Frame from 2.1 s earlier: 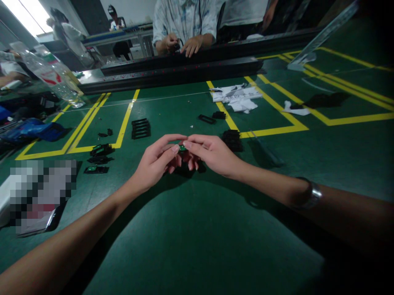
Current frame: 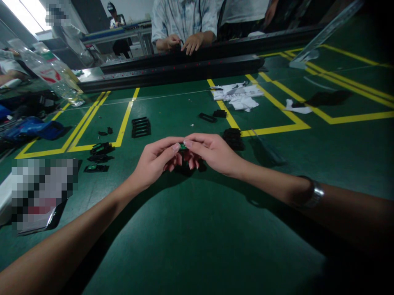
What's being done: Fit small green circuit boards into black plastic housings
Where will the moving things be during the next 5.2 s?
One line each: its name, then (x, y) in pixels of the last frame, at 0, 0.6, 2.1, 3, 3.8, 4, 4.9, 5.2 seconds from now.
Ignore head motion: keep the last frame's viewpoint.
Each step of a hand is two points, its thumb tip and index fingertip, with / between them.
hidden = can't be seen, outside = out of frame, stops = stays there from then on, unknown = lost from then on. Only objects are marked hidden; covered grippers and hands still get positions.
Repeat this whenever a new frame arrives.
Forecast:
right hand: (182, 143)/(183, 152) (183, 143)/(182, 152) (182, 144)/(182, 152) (181, 144)/(182, 152) (181, 144)/(183, 152) (182, 145)/(183, 152) (181, 152)/(178, 146) (182, 152)/(178, 146)

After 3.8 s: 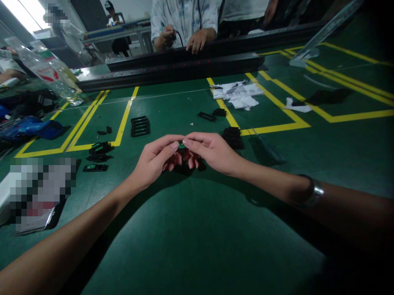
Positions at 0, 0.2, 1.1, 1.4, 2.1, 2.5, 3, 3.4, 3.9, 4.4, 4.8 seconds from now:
right hand: (180, 143)/(183, 151) (181, 143)/(182, 151) (181, 150)/(177, 145) (181, 151)/(177, 145) (182, 150)/(179, 147) (181, 150)/(178, 147) (181, 152)/(173, 147) stops

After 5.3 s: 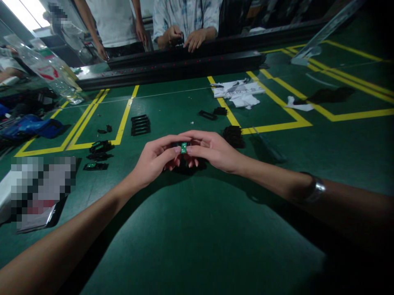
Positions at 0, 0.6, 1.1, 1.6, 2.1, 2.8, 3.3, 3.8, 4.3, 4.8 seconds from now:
small green circuit board: (184, 148) (180, 148) (164, 189) (164, 189) (163, 191) (168, 169) (178, 145) stops
black plastic housing: (182, 145) (178, 144) (168, 136) (176, 141) (176, 141) (174, 139) (176, 141) (177, 142) stops
left hand: (181, 149)/(190, 138) (182, 146)/(189, 141) (169, 137)/(177, 131) (179, 146)/(185, 135) (179, 146)/(184, 134) (174, 145)/(182, 133) (173, 139)/(183, 137) (173, 137)/(185, 137) (176, 140)/(187, 140) (176, 141)/(187, 139)
right hand: (184, 151)/(175, 143) (182, 150)/(173, 132) (183, 153)/(185, 151) (172, 194)/(167, 189) (167, 193)/(166, 187) (173, 172)/(177, 171) (181, 149)/(185, 150) (182, 145)/(187, 145) stops

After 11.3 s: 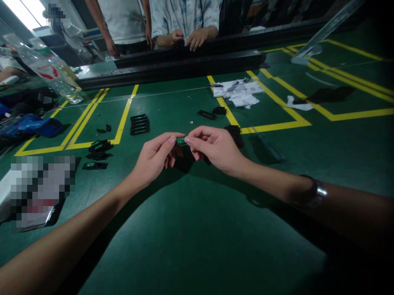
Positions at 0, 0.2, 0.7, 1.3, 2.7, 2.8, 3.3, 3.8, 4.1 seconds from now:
left hand: (177, 139)/(186, 138) (178, 139)/(187, 138) (183, 143)/(186, 138) (183, 143)/(186, 138) (181, 143)/(187, 140) (181, 143)/(186, 139) (182, 142)/(187, 140) (181, 142)/(186, 139) (184, 145)/(186, 138)

